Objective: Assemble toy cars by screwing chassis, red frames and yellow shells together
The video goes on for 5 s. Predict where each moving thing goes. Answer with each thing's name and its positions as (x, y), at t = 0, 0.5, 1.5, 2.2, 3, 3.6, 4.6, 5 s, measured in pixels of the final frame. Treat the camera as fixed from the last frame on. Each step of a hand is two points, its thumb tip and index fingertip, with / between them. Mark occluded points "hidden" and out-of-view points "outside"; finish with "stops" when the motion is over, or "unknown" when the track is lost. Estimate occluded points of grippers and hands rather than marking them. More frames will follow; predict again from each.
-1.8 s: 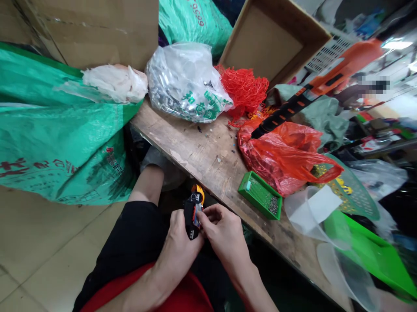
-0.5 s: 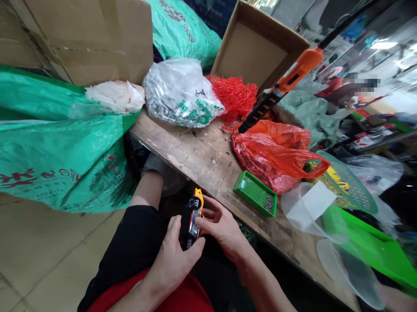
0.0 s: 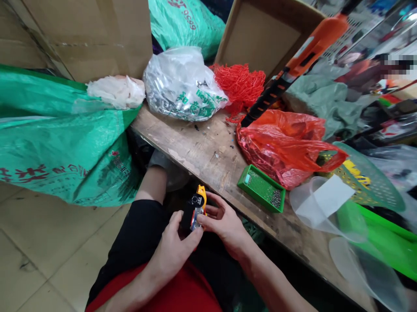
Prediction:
toy car with yellow shell: (195, 212) (197, 213) (195, 234) (195, 235) (196, 235) (191, 222) hidden hidden
orange and black electric screwdriver: (293, 71) (293, 71) (293, 71) (293, 71) (293, 71) (293, 71) (293, 71) (281, 76)
left hand: (198, 225)/(195, 221) (200, 223)/(197, 212) (200, 239)/(203, 226) (204, 235)/(205, 228) (206, 234)/(203, 227) (200, 222)/(192, 214) unknown
right hand: (196, 217)/(201, 194) (196, 215)/(203, 194) (197, 234)/(193, 201) (198, 250)/(196, 202) (202, 251)/(189, 205) (195, 235)/(190, 207) (296, 128)/(331, 105) (259, 85)/(267, 82)

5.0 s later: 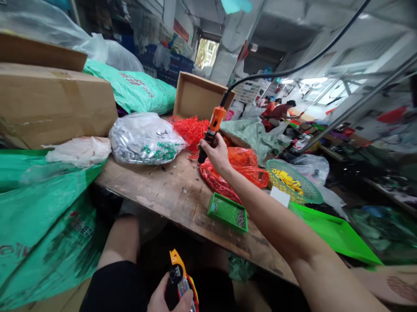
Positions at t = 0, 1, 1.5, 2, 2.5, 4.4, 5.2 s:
toy car with yellow shell: hidden hidden hidden (197, 276) (205, 274) stops
orange and black electric screwdriver: (212, 133) (247, 173) (243, 174) (242, 175) (254, 188) (233, 247) hidden
right hand: (200, 139)/(206, 136) (232, 169)/(235, 172) (229, 171)/(232, 174) (228, 171)/(231, 175) (240, 182)/(244, 181) (219, 242)/(224, 244) unknown

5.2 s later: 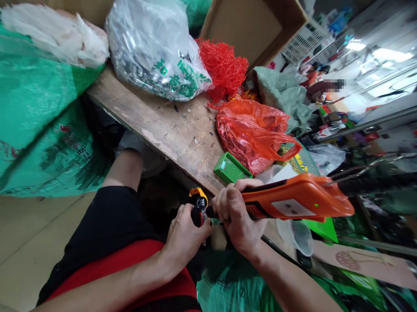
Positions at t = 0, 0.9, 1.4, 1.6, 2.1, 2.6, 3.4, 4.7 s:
orange and black electric screwdriver: hidden (335, 154) (293, 142) (285, 141) (284, 140) (282, 139) (319, 214) (276, 204)
left hand: (206, 220)/(200, 218) (206, 208)/(200, 211) (203, 204)/(194, 207) (204, 206)/(194, 209) (203, 206)/(193, 209) (203, 204)/(194, 210) (206, 205)/(203, 208) (205, 208)/(202, 211)

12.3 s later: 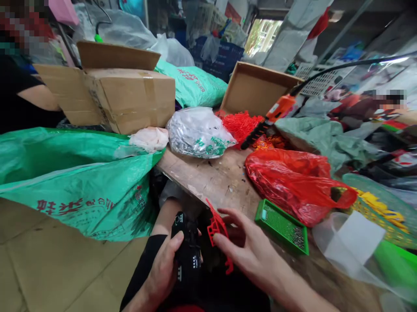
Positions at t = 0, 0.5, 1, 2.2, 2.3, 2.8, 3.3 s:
black toy car chassis: (187, 253) (194, 258) (198, 259) (201, 272) (202, 271) (207, 286) (210, 289)
red plastic car frame: (220, 234) (208, 246) (205, 253) (206, 267) (207, 266) (214, 286) (215, 291)
left hand: (181, 233)/(193, 235) (192, 238)/(199, 232) (188, 253)/(192, 245) (195, 254)/(205, 256) (197, 250)/(210, 254) (201, 250)/(219, 272) (204, 254)/(227, 282)
right hand: (214, 231)/(214, 212) (204, 249)/(202, 230) (201, 261)/(207, 230) (200, 297)/(210, 248) (209, 287)/(211, 248) (217, 243)/(217, 228) (213, 248)/(209, 243)

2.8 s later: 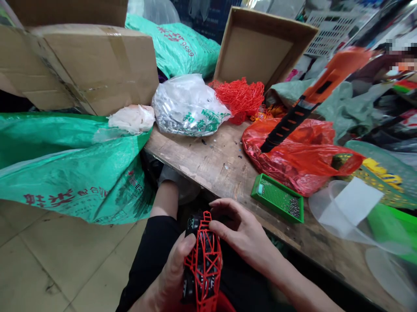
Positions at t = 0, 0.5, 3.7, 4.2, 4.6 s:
yellow-orange car shell: hidden hidden hidden (280, 98) (242, 176)
left hand: (193, 230)/(213, 247) (196, 234)/(220, 256) unknown
right hand: (208, 222)/(209, 207) (204, 228)/(201, 223) (261, 112)/(261, 109) (279, 102)/(278, 95) (246, 179)/(234, 166)

